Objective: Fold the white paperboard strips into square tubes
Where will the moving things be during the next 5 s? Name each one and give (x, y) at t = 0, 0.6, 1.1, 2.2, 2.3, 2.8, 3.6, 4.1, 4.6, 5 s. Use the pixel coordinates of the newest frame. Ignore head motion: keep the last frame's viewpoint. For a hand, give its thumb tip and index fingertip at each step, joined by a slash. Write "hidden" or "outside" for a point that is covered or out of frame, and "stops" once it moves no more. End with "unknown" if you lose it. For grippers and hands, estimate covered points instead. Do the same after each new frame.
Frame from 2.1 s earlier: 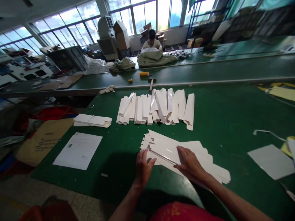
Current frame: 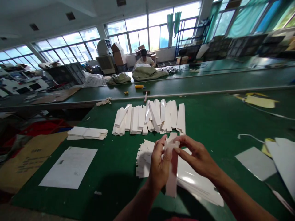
white paperboard strip: (171, 169) (166, 171) (161, 176) (144, 166) (145, 166) (157, 169) (156, 181) (154, 177) (148, 167) (149, 163)
left hand: (171, 148)/(169, 139) (167, 150)/(166, 147) (162, 152)/(164, 142) (151, 147)/(156, 148) (155, 149)/(158, 146) (181, 173)/(159, 148) (180, 182)/(158, 155) (167, 188)/(157, 153) (160, 181)/(160, 154) (157, 181)/(154, 147)
right hand: (175, 147)/(174, 146) (175, 152)/(175, 154) (172, 156)/(169, 148) (163, 156)/(159, 158) (165, 156)/(161, 160) (170, 169)/(165, 163) (170, 174)/(172, 170) (167, 175)/(171, 170) (156, 167)/(165, 164) (157, 170)/(166, 165)

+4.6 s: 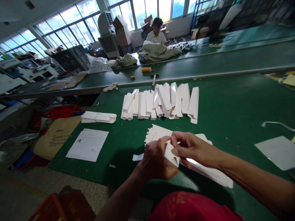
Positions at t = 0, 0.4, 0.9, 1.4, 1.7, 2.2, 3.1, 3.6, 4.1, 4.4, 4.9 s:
white paperboard strip: (169, 156) (169, 152) (163, 148) (121, 144) stops
white paperboard strip: hidden hidden hidden (176, 148) (176, 147) (170, 149) (172, 153) (180, 160) (179, 161) (179, 163) (177, 166)
left hand: (171, 164)/(172, 139) (168, 163)/(166, 132) (171, 156)/(166, 147) (145, 137)/(139, 123) (165, 150)/(161, 145) (180, 133)/(165, 127) (175, 125)/(162, 122) (179, 139)/(179, 127) (176, 133)/(176, 128) (178, 136)/(178, 130) (180, 139)/(182, 134)
right hand: (169, 152)/(179, 150) (170, 154)/(179, 150) (167, 160)/(164, 146) (184, 160)/(181, 144) (183, 158)/(183, 142) (163, 158)/(166, 148) (180, 150)/(170, 138) (185, 132)/(189, 140) (185, 135)/(184, 141) (186, 141)/(186, 129) (186, 143)/(184, 140)

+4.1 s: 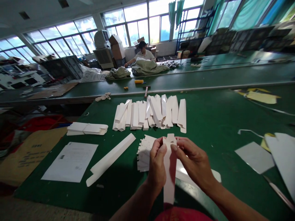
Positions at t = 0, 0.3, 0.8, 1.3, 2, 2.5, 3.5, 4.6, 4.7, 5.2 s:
white paperboard strip: (170, 172) (170, 174) (167, 179) (165, 178) (163, 175) (170, 170) (173, 174) (114, 161) (113, 164) (114, 166)
left hand: (166, 144)/(167, 138) (168, 147)/(168, 140) (170, 150)/(172, 144) (167, 147)/(170, 139) (164, 151)/(164, 145) (184, 174)/(165, 146) (181, 174)/(161, 146) (139, 142)/(132, 126) (143, 142)/(134, 130) (163, 149)/(158, 138)
right hand: (174, 145)/(173, 151) (175, 151)/(174, 139) (175, 152)/(173, 149) (171, 155)/(166, 151) (167, 152)/(163, 151) (169, 162)/(164, 159) (175, 165)/(181, 168) (172, 168)/(170, 150) (174, 165)/(172, 150) (166, 171)/(163, 150)

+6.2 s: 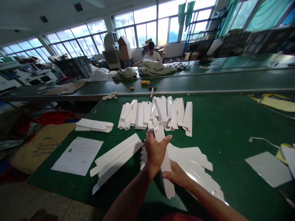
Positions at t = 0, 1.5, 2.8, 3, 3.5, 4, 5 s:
white paperboard strip: (165, 163) (176, 171) (181, 172) (181, 172) (181, 172) (179, 165) (131, 174)
left hand: (168, 135)/(157, 131) (167, 146)/(169, 138) (188, 172)/(170, 144) (186, 173)/(169, 145) (183, 171)/(168, 147) (181, 166)/(167, 138) (166, 142)/(160, 143)
right hand: (163, 176)/(160, 162) (182, 153)/(175, 151) (185, 170)/(185, 161) (186, 169)/(186, 166) (187, 167)/(189, 166) (179, 137)/(184, 149) (180, 170)/(173, 165)

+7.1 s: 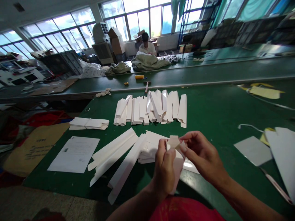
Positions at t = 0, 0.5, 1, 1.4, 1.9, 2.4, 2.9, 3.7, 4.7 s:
white paperboard strip: (176, 166) (172, 169) (169, 169) (174, 169) (176, 167) (175, 164) (178, 166) (174, 164) (162, 148)
left hand: (172, 148)/(176, 145) (163, 142)/(168, 136) (156, 144)/(164, 143) (186, 168)/(167, 143) (183, 172)/(164, 140) (182, 170)/(163, 140) (179, 170)/(166, 142) (179, 162)/(165, 138) (171, 153)/(159, 132)
right hand: (180, 144)/(182, 142) (175, 145)/(178, 150) (173, 150)/(169, 155) (178, 167)/(177, 163) (180, 161)/(181, 165) (176, 162)/(177, 162) (180, 161)/(181, 157) (169, 159)/(181, 154) (167, 136)/(172, 143)

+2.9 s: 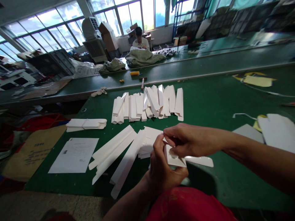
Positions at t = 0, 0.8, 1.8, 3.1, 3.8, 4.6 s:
white paperboard strip: (173, 157) (169, 156) (158, 142) (113, 166) stops
white paperboard strip: hidden hidden hidden (159, 149) (155, 139) (164, 141)
left hand: (176, 161)/(162, 135) (175, 153)/(160, 131) (168, 146)/(155, 127) (151, 138)/(145, 129) (159, 123)/(151, 120) (171, 133)/(155, 126)
right hand: (176, 152)/(177, 148) (165, 152)/(177, 146) (164, 130)/(169, 136) (167, 164)/(161, 147) (154, 158)/(158, 140) (168, 129)/(165, 116)

